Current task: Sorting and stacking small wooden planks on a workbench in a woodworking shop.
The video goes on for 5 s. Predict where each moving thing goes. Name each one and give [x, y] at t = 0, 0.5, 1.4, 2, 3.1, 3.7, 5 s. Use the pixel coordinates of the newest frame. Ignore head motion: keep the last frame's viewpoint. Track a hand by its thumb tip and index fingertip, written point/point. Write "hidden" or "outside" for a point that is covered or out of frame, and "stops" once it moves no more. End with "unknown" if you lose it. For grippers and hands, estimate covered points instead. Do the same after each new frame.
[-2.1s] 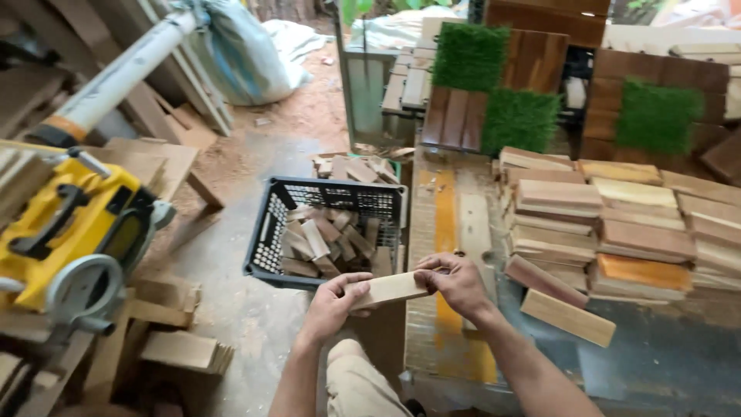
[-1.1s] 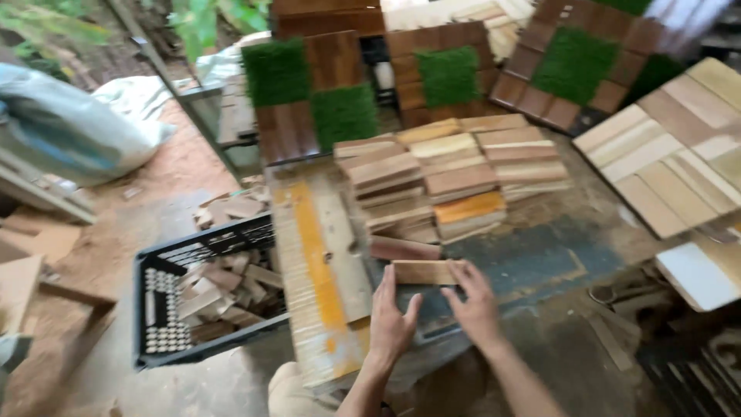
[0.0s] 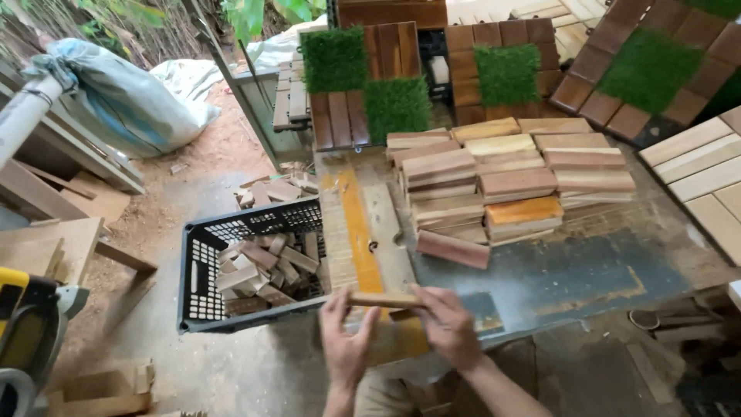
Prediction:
tan wooden plank: [383, 300] [343, 311] [335, 250] [342, 210] [354, 317] [349, 258] [341, 233]
left hand: [372, 310]/[347, 286] [338, 327]/[325, 315] [335, 260]/[322, 254] [328, 222]/[322, 213] [352, 332]/[334, 303] [351, 264]/[336, 248] [321, 230]/[324, 249]
right hand: [416, 311]/[414, 287] [363, 319]/[360, 304] [350, 256]/[354, 244] [353, 223]/[354, 202] [368, 325]/[355, 299] [354, 261]/[351, 247] [351, 226]/[344, 206]

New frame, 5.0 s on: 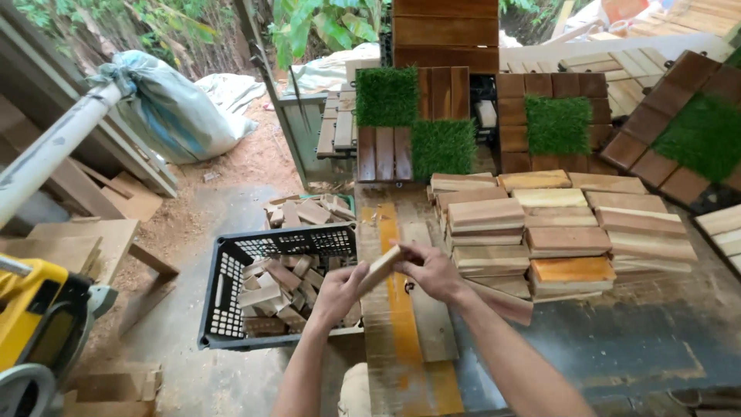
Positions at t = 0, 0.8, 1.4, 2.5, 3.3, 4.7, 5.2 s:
tan wooden plank: [380, 269] [341, 286] [280, 259] stops
reddish-brown wooden plank: [501, 302] [501, 302] [490, 301] [384, 349] [385, 296] [380, 230] [373, 299]
left hand: [365, 266]/[366, 286] [309, 318]/[304, 304] [471, 313]/[446, 277] [373, 366]/[362, 345] [381, 306]/[371, 289] [369, 238]/[367, 224] [392, 300]/[376, 290]
right hand: [401, 268]/[394, 247] [418, 285]/[414, 276] [514, 324]/[532, 301] [401, 363]/[403, 336] [393, 303]/[394, 290] [388, 245]/[386, 224] [389, 332]/[396, 313]

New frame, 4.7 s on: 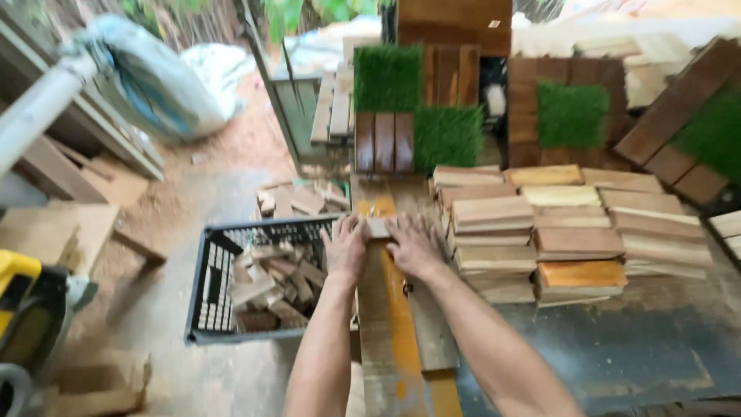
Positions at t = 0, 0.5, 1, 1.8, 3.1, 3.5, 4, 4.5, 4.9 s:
reddish-brown wooden plank: [377, 228] [372, 314] [389, 357] [372, 298] [380, 243] [384, 283] [392, 297] [298, 284] hidden
left hand: [366, 237]/[364, 222] [392, 313]/[374, 299] [381, 374]/[377, 349] [391, 314]/[380, 292] [375, 253]/[372, 244] [343, 280]/[350, 270] [363, 303]/[350, 275] [281, 307]/[273, 300] [389, 303]/[389, 292]
right hand: [386, 245]/[385, 222] [389, 348]/[396, 327] [409, 372]/[406, 347] [391, 311]/[400, 295] [393, 257]/[386, 236] [420, 275]/[421, 260] [433, 276]/[432, 276] [446, 274]/[440, 282] [503, 298]/[499, 294]

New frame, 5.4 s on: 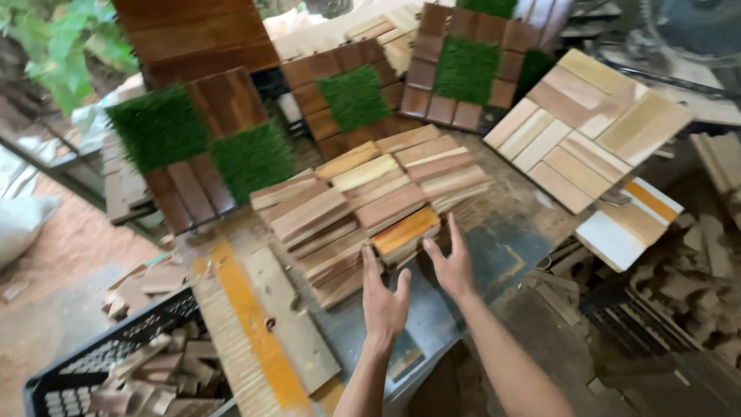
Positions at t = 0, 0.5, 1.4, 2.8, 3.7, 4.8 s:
orange wooden plank: [405, 231] [377, 270] [256, 394] [239, 338] [225, 287] [258, 369]
left hand: [406, 269]/[365, 245] [358, 295]/[342, 279] outside/[227, 405] [237, 354]/[220, 345] [221, 316]/[210, 302] [256, 391]/[247, 373]
right hand: [428, 240]/[451, 214] [413, 264]/[418, 256] [274, 404]/[261, 384] [252, 344]/[249, 327] [246, 312]/[232, 288] [266, 381]/[253, 361]

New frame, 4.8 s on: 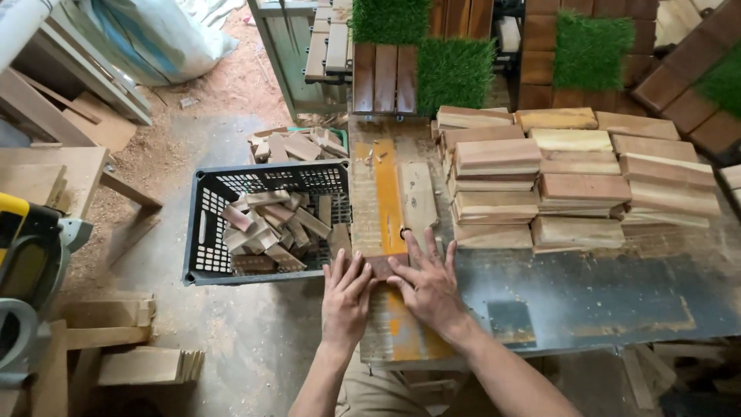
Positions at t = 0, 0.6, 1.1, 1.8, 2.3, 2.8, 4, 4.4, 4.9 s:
orange wooden plank: [381, 266] [375, 233] [372, 216] [364, 208] [381, 253] [253, 215] hidden hidden hidden
light streaked wooden plank: [496, 202] [496, 202] [496, 202] [496, 202] [496, 202] [496, 202] [505, 244] [372, 284] [375, 274]
left hand: [373, 283]/[371, 265] [377, 245]/[369, 231] [375, 228]/[368, 214] [334, 198]/[339, 197] [331, 251]/[342, 237] [270, 252]/[260, 251] [485, 272]/[481, 247] [341, 282]/[329, 266] [374, 295]/[361, 267]
right hand: [389, 281]/[386, 259] [384, 246]/[386, 229] [383, 229]/[384, 212] [394, 200]/[393, 184] [425, 239]/[420, 232] [399, 237]/[403, 201] [543, 272]/[560, 254] [405, 288]/[405, 275] [391, 288]/[393, 270]

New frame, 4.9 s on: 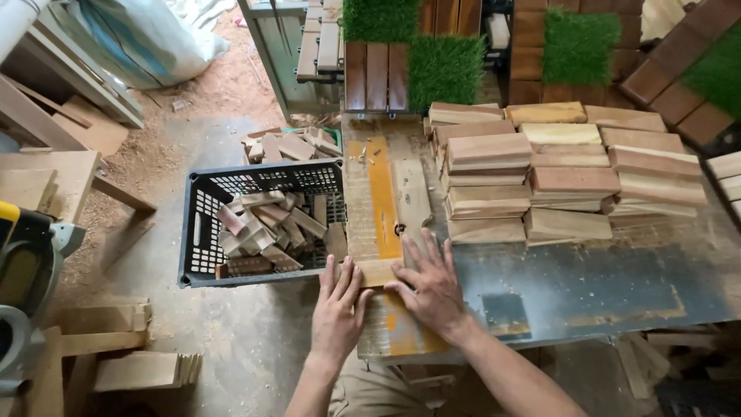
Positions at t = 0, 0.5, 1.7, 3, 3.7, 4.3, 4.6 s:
light streaked wooden plank: [373, 272] [370, 234] [347, 202] [367, 241] [364, 205] [381, 253] [384, 230]
left hand: [372, 293]/[358, 266] [368, 247]/[357, 228] [360, 215]/[349, 210] [369, 253]/[357, 234] [367, 221]/[354, 199] [366, 229]/[370, 230] [349, 246]/[343, 219]
right hand: [388, 285]/[390, 268] [379, 245]/[387, 228] [376, 250]/[389, 212] [379, 248]/[382, 232] [369, 215]/[375, 196] [401, 234]/[401, 210] [436, 207]/[428, 188]

